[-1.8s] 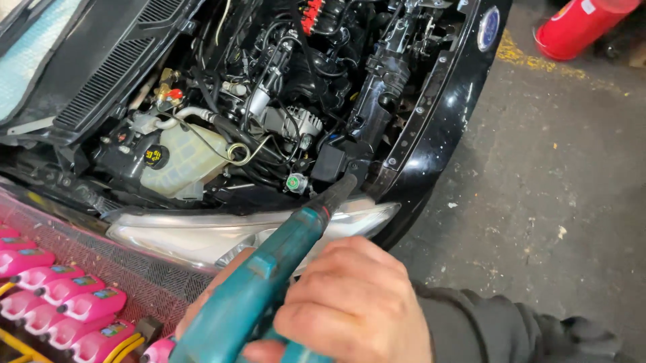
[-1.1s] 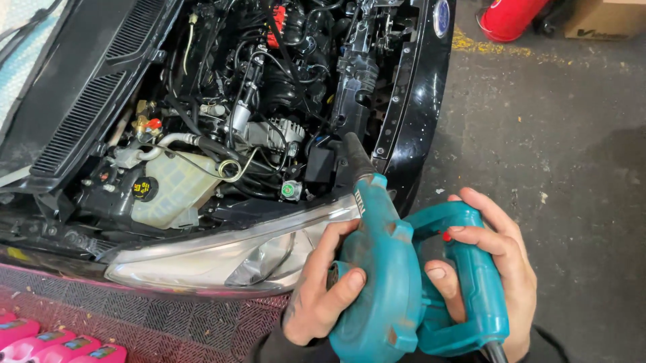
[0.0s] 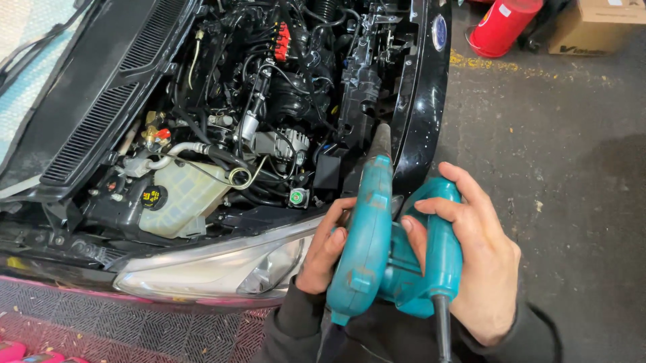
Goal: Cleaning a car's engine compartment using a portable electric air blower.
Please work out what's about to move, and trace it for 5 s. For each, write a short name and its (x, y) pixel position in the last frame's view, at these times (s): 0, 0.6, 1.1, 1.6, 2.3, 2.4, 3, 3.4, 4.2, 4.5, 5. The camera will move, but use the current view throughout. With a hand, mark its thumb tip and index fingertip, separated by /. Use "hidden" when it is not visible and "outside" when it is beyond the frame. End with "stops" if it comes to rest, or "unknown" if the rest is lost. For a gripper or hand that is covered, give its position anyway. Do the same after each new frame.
teal electric air blower: (384, 247) (416, 193) (476, 104) (492, 53) (500, 11) (494, 12) outside outside outside outside outside
black blower power cord: (444, 338) (517, 269) (599, 146) (625, 68) (490, 162) (476, 146) (426, 90) (398, 66) (373, 99) (354, 127) (343, 125)
left hand: (343, 236)/(364, 203) (384, 192)/(384, 158) (441, 112)/(425, 89) (466, 58)/(440, 46) (415, 253)/(406, 233) unknown
right hand: (407, 232)/(426, 209) (448, 169)/(464, 152) (506, 72)/(520, 51) (513, 18)/outside outside outside outside outside outside outside outside

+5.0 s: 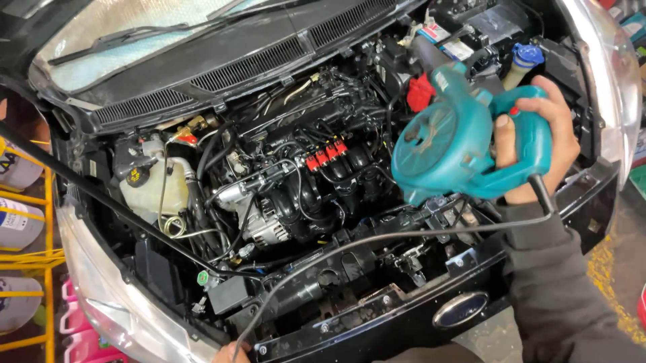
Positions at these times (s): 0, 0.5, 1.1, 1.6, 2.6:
teal electric air blower: (459, 139) (416, 152) (335, 169) (281, 192) (276, 169)
black blower power cord: (378, 238) (410, 266) (357, 261) (342, 287) (298, 275)
left hand: (245, 344)/(247, 346) (235, 342)/(250, 344) (229, 345)/(244, 346) (221, 350)/(243, 351) (223, 355)/(245, 354)
right hand: (495, 121)/(518, 105) (442, 126)/(466, 105) (363, 133)/(370, 112) (301, 152)/(299, 131) (302, 132)/(304, 110)

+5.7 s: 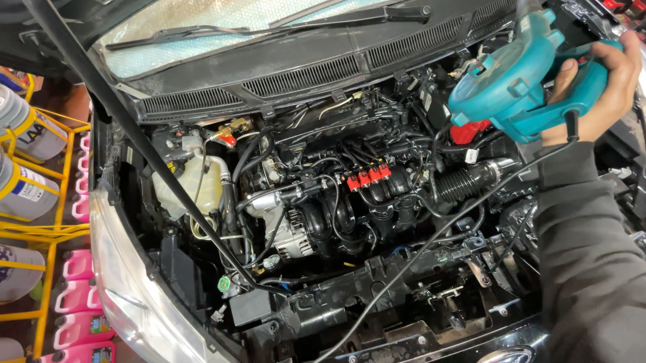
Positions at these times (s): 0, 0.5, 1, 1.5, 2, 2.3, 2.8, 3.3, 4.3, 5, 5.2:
teal electric air blower: (520, 81) (525, 94) (485, 181) (451, 166) (422, 148) (417, 148) (410, 149) (402, 160) (403, 188) (399, 216) (394, 227)
black blower power cord: hidden hidden hidden (454, 287) (419, 268) (413, 267) (415, 266) (449, 271) outside outside outside
right hand: (568, 55)/(592, 51) (581, 71)/(609, 60) (524, 155)/(542, 131) (481, 140)/(496, 123) (447, 130)/(460, 114) (441, 130)/(453, 113) (435, 129)/(446, 112) (420, 132)/(429, 111) (427, 167)/(432, 137) (427, 183)/(420, 159) (418, 193)/(414, 172)

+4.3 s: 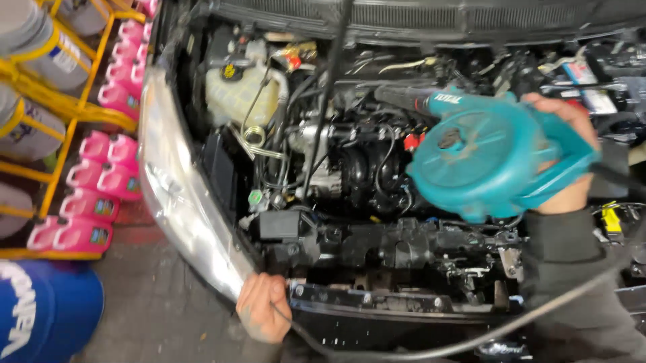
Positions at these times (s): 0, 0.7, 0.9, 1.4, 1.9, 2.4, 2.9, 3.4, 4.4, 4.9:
teal electric air blower: (485, 156) (480, 181) (470, 190) (425, 170) (423, 163) (517, 262) (501, 354) (480, 352) (422, 289) (427, 292)
black blower power cord: (464, 345) outside outside (302, 352) (291, 336) (305, 352) outside outside outside outside
left hand: (279, 278)/(286, 285) (282, 279)/(284, 289) (281, 278)/(283, 288) (279, 279)/(284, 288) (279, 279)/(285, 288) (279, 282)/(284, 291) (278, 285)/(284, 295) (278, 282)/(283, 286) (279, 280)/(281, 298) (281, 280)/(285, 297)
right hand: (526, 140)/(542, 109) (534, 152)/(535, 125) (518, 161)/(522, 137) (465, 155)/(473, 122) (455, 146)/(480, 128) (553, 246)/(580, 188) (540, 307)/(570, 288) (528, 321)/(561, 299) (460, 246)/(475, 233) (462, 231)/(476, 219)

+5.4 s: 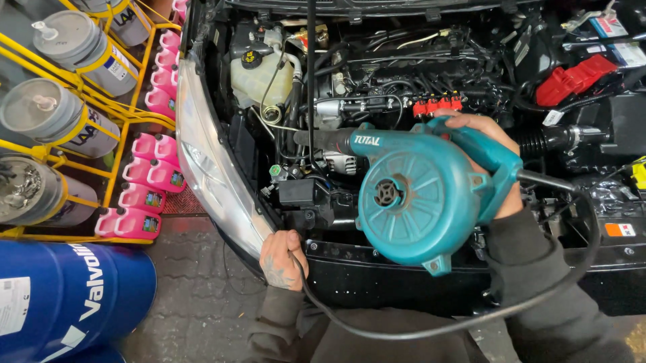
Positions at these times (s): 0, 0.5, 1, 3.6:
teal electric air blower: (424, 192) (391, 148) (414, 151) (546, 323)
black blower power cord: (444, 329) (468, 312) (348, 298) (362, 325)
right hand: (441, 147)/(448, 124) (401, 104)/(403, 80) (414, 110)/(413, 85) (601, 257)/(599, 218)

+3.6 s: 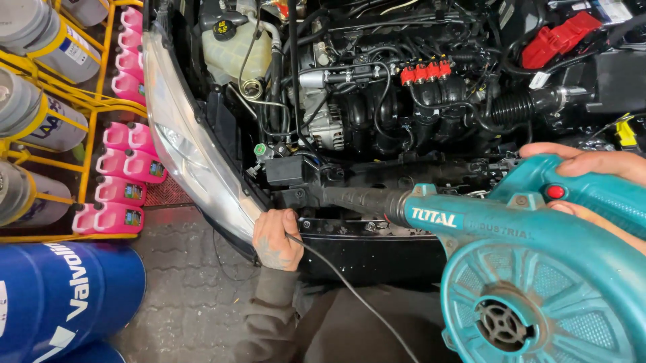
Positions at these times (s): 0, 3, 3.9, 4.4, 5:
teal electric air blower: (540, 277) hidden (442, 273) (546, 247) (639, 240)
black blower power cord: (358, 297) (381, 278) (345, 237) (387, 248) (431, 235)
left hand: (290, 210)/(293, 219) (303, 207)/(303, 211) (303, 208)/(295, 216) (317, 207)/(313, 211) (338, 193)/(337, 197)

